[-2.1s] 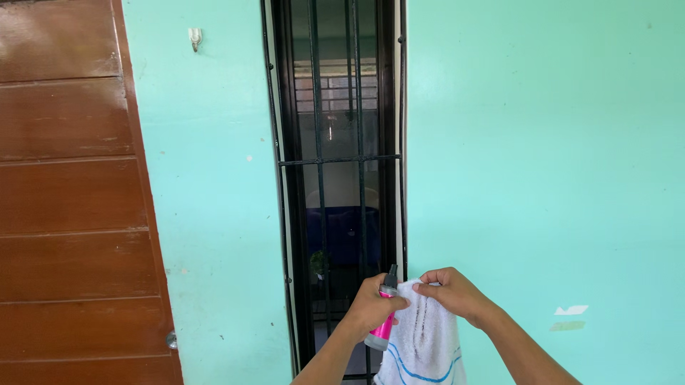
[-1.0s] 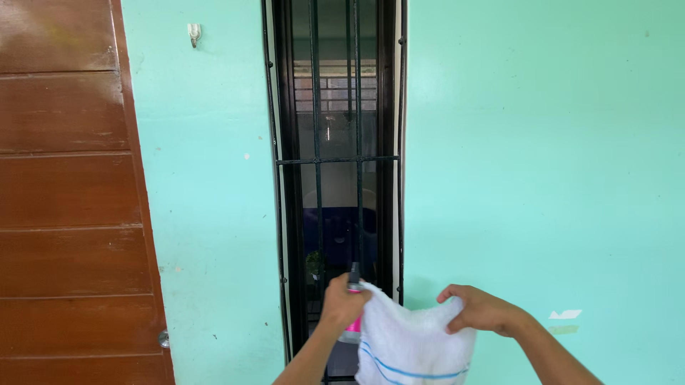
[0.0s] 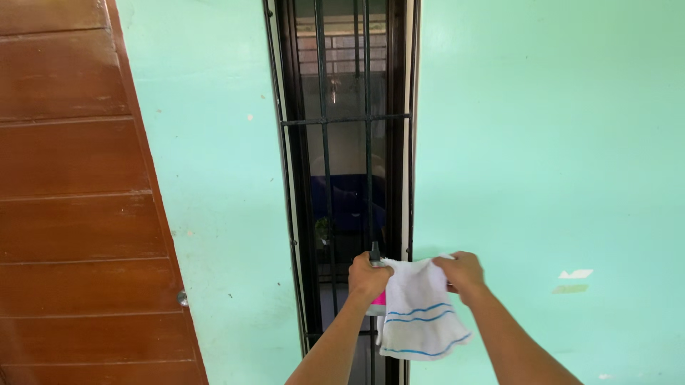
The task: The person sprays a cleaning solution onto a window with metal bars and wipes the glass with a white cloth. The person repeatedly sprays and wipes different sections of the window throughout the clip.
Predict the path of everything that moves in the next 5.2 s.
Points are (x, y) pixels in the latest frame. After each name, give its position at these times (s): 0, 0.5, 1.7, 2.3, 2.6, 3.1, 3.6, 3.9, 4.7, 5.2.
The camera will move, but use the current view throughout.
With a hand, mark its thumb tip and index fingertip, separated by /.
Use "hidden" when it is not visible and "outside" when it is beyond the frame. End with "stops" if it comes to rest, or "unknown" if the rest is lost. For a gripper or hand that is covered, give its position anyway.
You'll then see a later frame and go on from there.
small spray bottle with pink label: (377, 284) (380, 300) (352, 280) (332, 310) (345, 326) (349, 315) (346, 308) (353, 302) (341, 268) (300, 170)
white cloth with blue stripes: (420, 308) (395, 323) (386, 320) (382, 315) (385, 309) (386, 314) (391, 306) (392, 299) (362, 299) (395, 172)
left hand: (390, 271)/(382, 266) (392, 283)/(385, 277) (367, 268)/(363, 257) (346, 278)/(345, 284) (361, 291)/(354, 298) (366, 293)/(359, 290) (361, 287)/(352, 284) (364, 281)/(356, 280) (353, 268)/(318, 238) (311, 171)/(280, 128)
right hand: (435, 260)/(441, 264) (394, 276)/(396, 279) (401, 292)/(392, 294) (401, 265)/(384, 269) (403, 266)/(390, 270) (396, 297)/(413, 285) (398, 283)/(399, 285) (397, 276)/(386, 282) (365, 274)/(355, 274) (411, 155)/(401, 150)

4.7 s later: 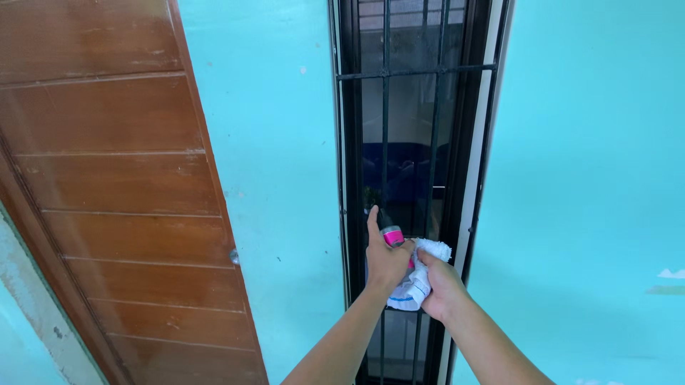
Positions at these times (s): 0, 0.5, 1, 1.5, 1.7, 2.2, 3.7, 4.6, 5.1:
small spray bottle with pink label: (396, 242) (356, 129) (361, 45) (370, 5) (367, 17) (362, 21) (360, 21) (360, 14) (359, 13)
white cloth with blue stripes: (417, 276) (469, 135) (483, 24) outside outside outside outside (400, 6) outside
left hand: (410, 243)/(372, 207) (369, 131)/(335, 79) (369, 46)/outside (382, 8)/outside (377, 17)/outside (368, 27)/outside (365, 29)/outside (370, 27)/outside (363, 28)/outside
right hand: (422, 250)/(410, 248) (494, 113)/(479, 107) outside outside outside outside (396, 29)/(377, 2) (409, 43)/(395, 23) outside

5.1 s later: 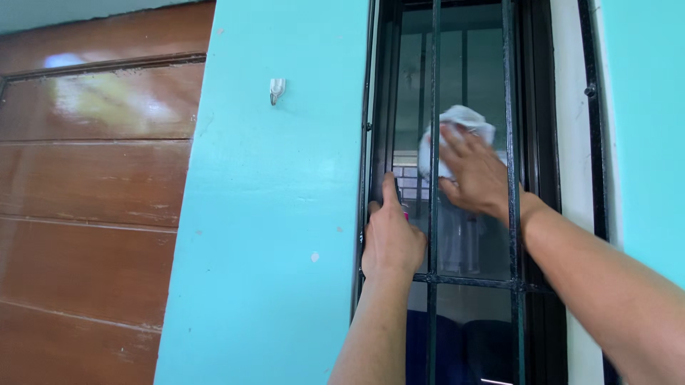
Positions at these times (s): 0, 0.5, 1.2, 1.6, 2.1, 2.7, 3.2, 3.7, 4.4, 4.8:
small spray bottle with pink label: (405, 216) (404, 218) (399, 213) (406, 219) (402, 222) (425, 176) (442, 192) (440, 201) (443, 198) (443, 194)
white cloth with blue stripes: (454, 141) (490, 126) (426, 172) (483, 135) (491, 163) (526, 136) (526, 156) (527, 210) (518, 156) (523, 210)
left hand: (408, 233)/(385, 173) (406, 232)/(384, 174) (407, 235)/(381, 175) (408, 233)/(386, 173) (403, 235)/(387, 175) (435, 183)/(416, 139) (443, 200)/(435, 145) (441, 215)/(436, 158) (442, 205)/(435, 151) (448, 205)/(443, 153)
right hand: (439, 182)/(431, 134) (464, 151)/(473, 109) (436, 211)/(413, 173) (461, 160)/(465, 118) (488, 192)/(474, 144) (520, 163)/(516, 128) (525, 193)/(516, 147) (538, 246)/(519, 190) (520, 198)/(511, 145) (532, 250)/(517, 194)

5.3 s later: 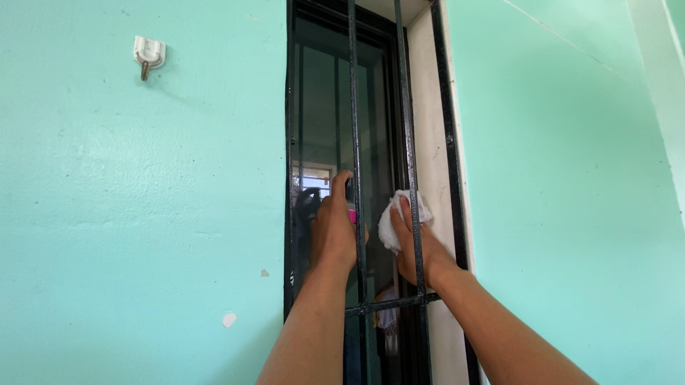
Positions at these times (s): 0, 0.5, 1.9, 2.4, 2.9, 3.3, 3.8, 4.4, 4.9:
small spray bottle with pink label: (351, 217) (349, 219) (315, 205) (313, 207) (328, 209) (338, 228) (342, 237) (338, 227) (353, 219)
white cloth with blue stripes: (402, 219) (401, 154) (379, 152) (323, 188) (380, 176) (396, 208) (419, 218) (390, 164) (399, 184)
left hand: (352, 226)/(345, 175) (345, 225)/(338, 173) (318, 214)/(297, 155) (318, 216)/(299, 159) (327, 222)/(315, 157) (336, 243)/(329, 175) (342, 253)/(339, 181) (338, 241)/(331, 168) (355, 220)/(352, 148)
right hand: (408, 252)/(397, 207) (398, 179)/(395, 143) (361, 180)/(364, 140) (330, 230)/(304, 185) (377, 207)/(371, 166) (415, 240)/(385, 198) (418, 244)/(402, 223) (393, 194)/(373, 152) (406, 216)/(387, 171)

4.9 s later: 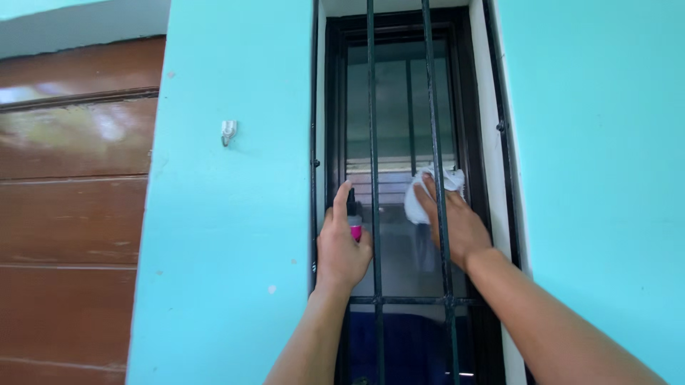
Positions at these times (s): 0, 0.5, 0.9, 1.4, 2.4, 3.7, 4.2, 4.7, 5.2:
small spray bottle with pink label: (355, 231) (353, 235) (351, 238) (345, 239) (339, 226) (341, 227) (348, 252) (349, 249) (345, 254)
white cloth with blue stripes: (431, 192) (454, 207) (481, 190) (415, 164) (352, 220) (355, 195) (374, 175) (362, 189) (369, 210)
left hand: (362, 231)/(346, 179) (354, 243)/(338, 180) (350, 247)/(341, 183) (347, 247)/(338, 185) (343, 227)/(328, 166) (343, 237)/(329, 175) (351, 254)/(330, 188) (352, 260)/(333, 196) (349, 265)/(330, 200)
right hand: (442, 222)/(418, 183) (454, 227)/(444, 194) (485, 190)/(485, 162) (409, 185)/(419, 145) (348, 251)/(336, 205) (343, 231)/(344, 183) (365, 205)/(364, 157) (368, 218)/(349, 177) (390, 228)/(350, 215)

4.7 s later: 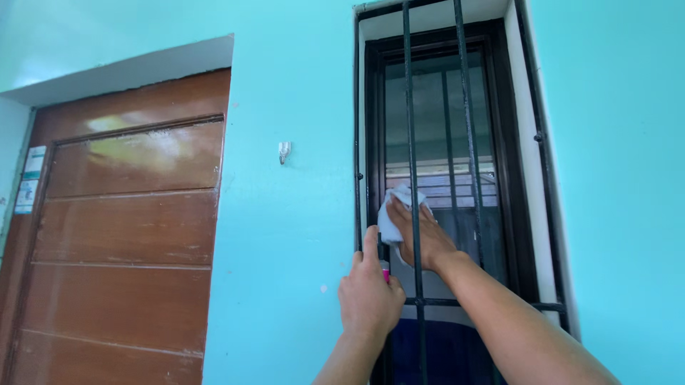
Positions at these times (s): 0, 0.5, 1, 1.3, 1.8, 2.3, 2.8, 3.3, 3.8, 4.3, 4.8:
white cloth with blue stripes: (401, 214) (408, 234) (398, 219) (406, 260) (405, 241) (406, 217) (404, 252) (404, 248) (400, 227) (396, 224) (396, 244)
right hand: (408, 241)/(389, 203) (428, 251)/(391, 239) (413, 241)/(382, 214) (421, 279)/(387, 259) (421, 260)/(384, 236) (424, 245)/(387, 211) (418, 278)/(385, 264) (416, 275)/(385, 252) (411, 251)/(380, 219) (401, 250)/(382, 207) (393, 274)/(385, 226)

